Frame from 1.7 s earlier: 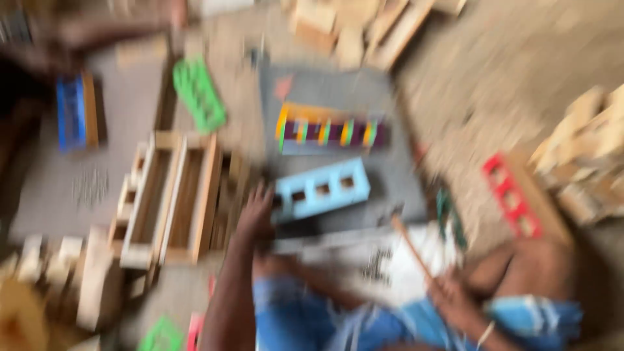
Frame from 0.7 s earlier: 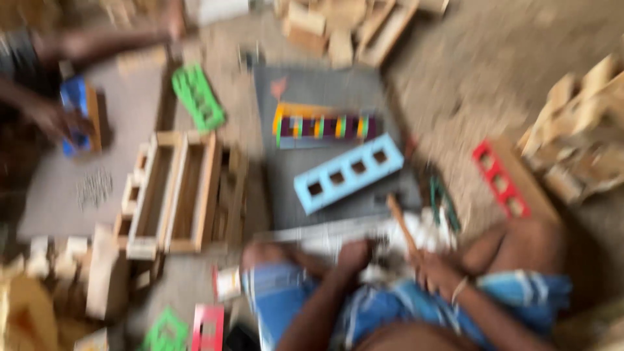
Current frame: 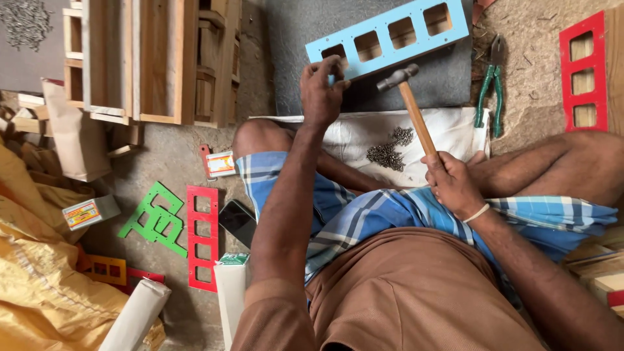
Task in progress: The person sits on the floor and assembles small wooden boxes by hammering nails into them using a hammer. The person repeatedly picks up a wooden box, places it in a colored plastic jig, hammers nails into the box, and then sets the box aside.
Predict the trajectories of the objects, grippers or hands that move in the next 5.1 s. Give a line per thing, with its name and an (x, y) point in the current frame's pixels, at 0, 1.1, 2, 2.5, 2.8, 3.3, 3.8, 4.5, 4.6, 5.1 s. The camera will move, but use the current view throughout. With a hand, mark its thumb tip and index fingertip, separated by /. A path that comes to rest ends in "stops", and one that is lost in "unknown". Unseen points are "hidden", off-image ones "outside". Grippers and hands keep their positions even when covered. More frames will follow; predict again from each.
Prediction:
wooden-handled hammer: (416, 119) (413, 73) (471, 143) (471, 143) (471, 143) (458, 143) (454, 156) stops
wooden box with light blue faceplate: (386, 39) (388, 43) (452, 121) hidden hidden hidden hidden hidden hidden hidden
open wooden box: (164, 54) (164, 54) hidden hidden (169, 33) (348, 62) (349, 70) (348, 64) (349, 64) (338, 49)
purple faceplate with four holes: outside outside outside outside outside outside outside (348, 68) (347, 67) (336, 45)
left hand: (346, 84)/(339, 58) (325, 77)/(295, 54) (414, 222)/(440, 219) (360, 151)/(361, 118) (217, 65)/(181, 47) (317, 90)/(326, 80) (364, 100)/(341, 42) (298, 105)/(274, 66) (299, 110)/(279, 71) (283, 85)/(269, 65)
right hand: (430, 158)/(422, 166) (415, 128)/(428, 122) (464, 132)/(469, 108) unknown

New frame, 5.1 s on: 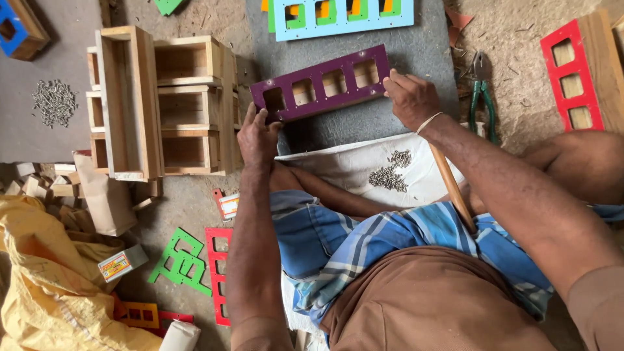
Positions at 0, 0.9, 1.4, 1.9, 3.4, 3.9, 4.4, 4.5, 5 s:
wooden-handled hammer: (446, 174) (430, 156) (436, 141) (440, 137) (457, 134) (447, 133) (438, 132) (437, 136) (413, 143)
open wooden box: (322, 90) (317, 90) (317, 90) (314, 95) (318, 91) (356, 75) (354, 80) (354, 80) (363, 78)
purple faceplate with four holes: (321, 85) (315, 85) (315, 85) (312, 90) (317, 86) (355, 70) (354, 73) (354, 73) (361, 73)
left hand: (279, 125)/(265, 110) (389, 179)/(390, 169) (363, 136)/(365, 134) (369, 98)/(362, 77) (297, 116)/(273, 69) (348, 111)/(328, 76) (406, 158)/(407, 145) (402, 158)/(408, 148) (324, 113)/(313, 94)
right hand: (381, 87)/(380, 78) (424, 178)/(426, 169) (430, 159)/(424, 152) (439, 163)/(431, 169) (457, 175)/(462, 178) unknown

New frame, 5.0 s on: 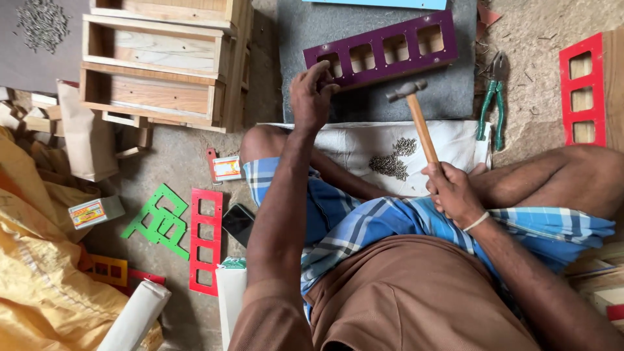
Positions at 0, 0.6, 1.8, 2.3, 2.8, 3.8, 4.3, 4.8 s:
wooden-handled hammer: (421, 130) (385, 105) (434, 104) (477, 137) (445, 134) (450, 146) (442, 108) (442, 107)
open wooden box: (380, 57) (381, 61) (383, 59) (380, 29) (353, 61) (354, 70) (336, 67) (336, 66)
purple faceplate with four holes: (379, 52) (380, 55) (382, 54) (373, 26) (365, 40) (352, 63) (334, 58) (333, 58)
left hand: (335, 86)/(327, 63) (339, 93)/(329, 74) (334, 78)/(306, 58) (389, 43)/(367, 10) (323, 86)/(302, 65) (353, 92)/(338, 56) (347, 74)/(346, 30) (399, 149)/(406, 134)
right hand: (429, 165)/(422, 176) (400, 147)/(411, 141) (433, 148)/(444, 150) (459, 172)/(459, 180) (443, 166)/(445, 171) (446, 169)/(441, 177) (415, 117)/(414, 125) (418, 117)/(420, 125)

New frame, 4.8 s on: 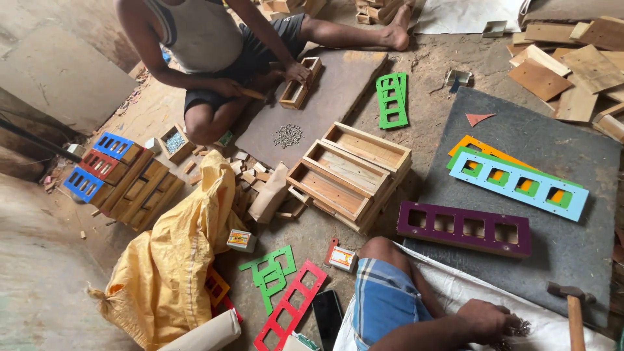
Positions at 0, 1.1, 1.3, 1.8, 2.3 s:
wooden-handled hammer: (575, 322) (559, 326) (558, 323) (531, 297) (534, 280)
open wooden box: (463, 235) (446, 232) (442, 232) stops
purple faceplate with four holes: (463, 228) (446, 227) (443, 228) stops
left hand: (513, 340)/(524, 328) (479, 251)/(480, 236) (491, 256)/(492, 235) (490, 261)/(489, 241) (482, 261)/(482, 222)
right hand: (542, 319)/(543, 329) outside outside (546, 344)/(560, 349) (559, 335)/(570, 334)

